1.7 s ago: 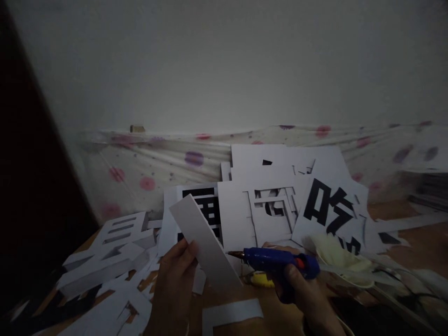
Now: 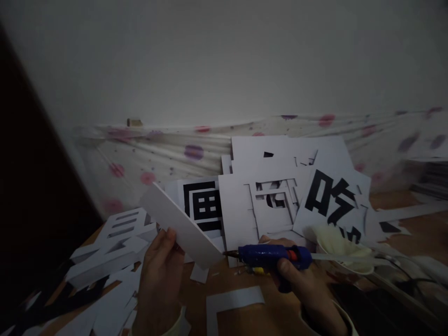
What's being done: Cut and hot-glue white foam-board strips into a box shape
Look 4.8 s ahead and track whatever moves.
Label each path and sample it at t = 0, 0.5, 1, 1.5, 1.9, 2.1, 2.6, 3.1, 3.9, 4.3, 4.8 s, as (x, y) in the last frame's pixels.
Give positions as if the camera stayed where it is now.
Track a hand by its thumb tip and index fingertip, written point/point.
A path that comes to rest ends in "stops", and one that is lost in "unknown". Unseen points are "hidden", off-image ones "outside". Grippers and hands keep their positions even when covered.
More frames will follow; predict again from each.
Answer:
blue hot glue gun: (273, 258) (273, 256) (270, 263) (317, 307) (322, 313) stops
white rectangular foam-board strip: (182, 226) (185, 227) (189, 228) (194, 229) (203, 246) (230, 266) (236, 277) (230, 282) (228, 283) (230, 283) (232, 282)
right hand: (276, 260)/(264, 251) (275, 258)/(265, 252) (267, 272)/(270, 260) (311, 322)/(312, 313) outside outside (249, 268)/(245, 260) (255, 273)/(249, 266) (257, 282)/(244, 271) (257, 280)/(246, 272) (258, 277)/(252, 271)

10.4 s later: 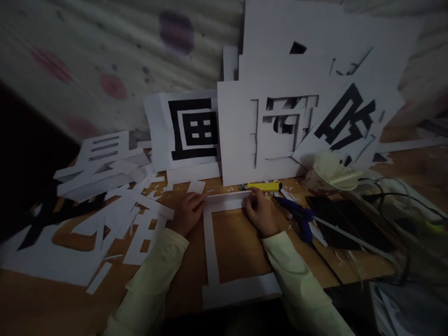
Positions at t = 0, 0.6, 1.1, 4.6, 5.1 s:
right hand: (247, 199)/(246, 190) (248, 208)/(247, 208) (247, 209)/(250, 219) unknown

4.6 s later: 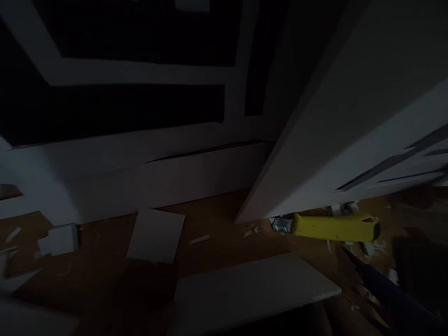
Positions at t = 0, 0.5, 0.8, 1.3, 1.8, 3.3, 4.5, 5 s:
white rectangular foam-board strip: hidden hidden hidden (254, 319) (248, 290) (243, 283) hidden hidden

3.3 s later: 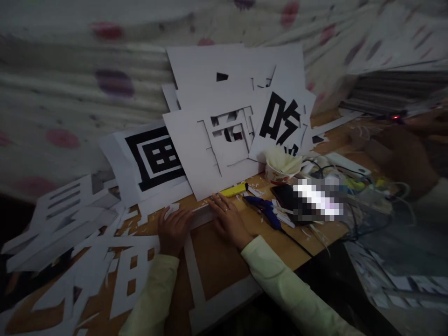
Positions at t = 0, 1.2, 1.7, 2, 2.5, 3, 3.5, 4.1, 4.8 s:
left hand: (192, 215)/(195, 212) (325, 286)/(319, 281) (229, 230)/(235, 221) (234, 230)/(242, 224) (166, 231)/(176, 212) (165, 237)/(170, 215) (166, 237)/(173, 219) (166, 236)/(174, 218) (159, 239)/(161, 222)

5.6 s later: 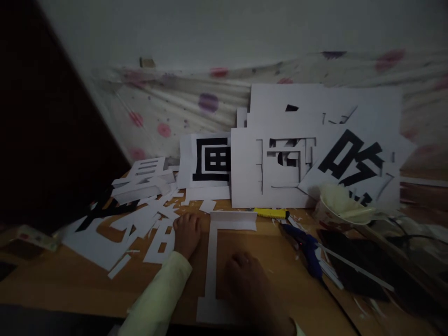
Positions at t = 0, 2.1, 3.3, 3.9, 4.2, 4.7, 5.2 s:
white rectangular foam-board strip: (233, 217) hidden (214, 250) (215, 252) (215, 254) stops
U-shaped white foam-board cutout: (211, 263) hidden (259, 278) stops
left hand: (197, 220)/(198, 219) (168, 258)/(173, 250) (211, 266)/(210, 241) (213, 265)/(212, 241) (212, 265)/(212, 241) (211, 265)/(210, 241) (203, 258)/(204, 238)

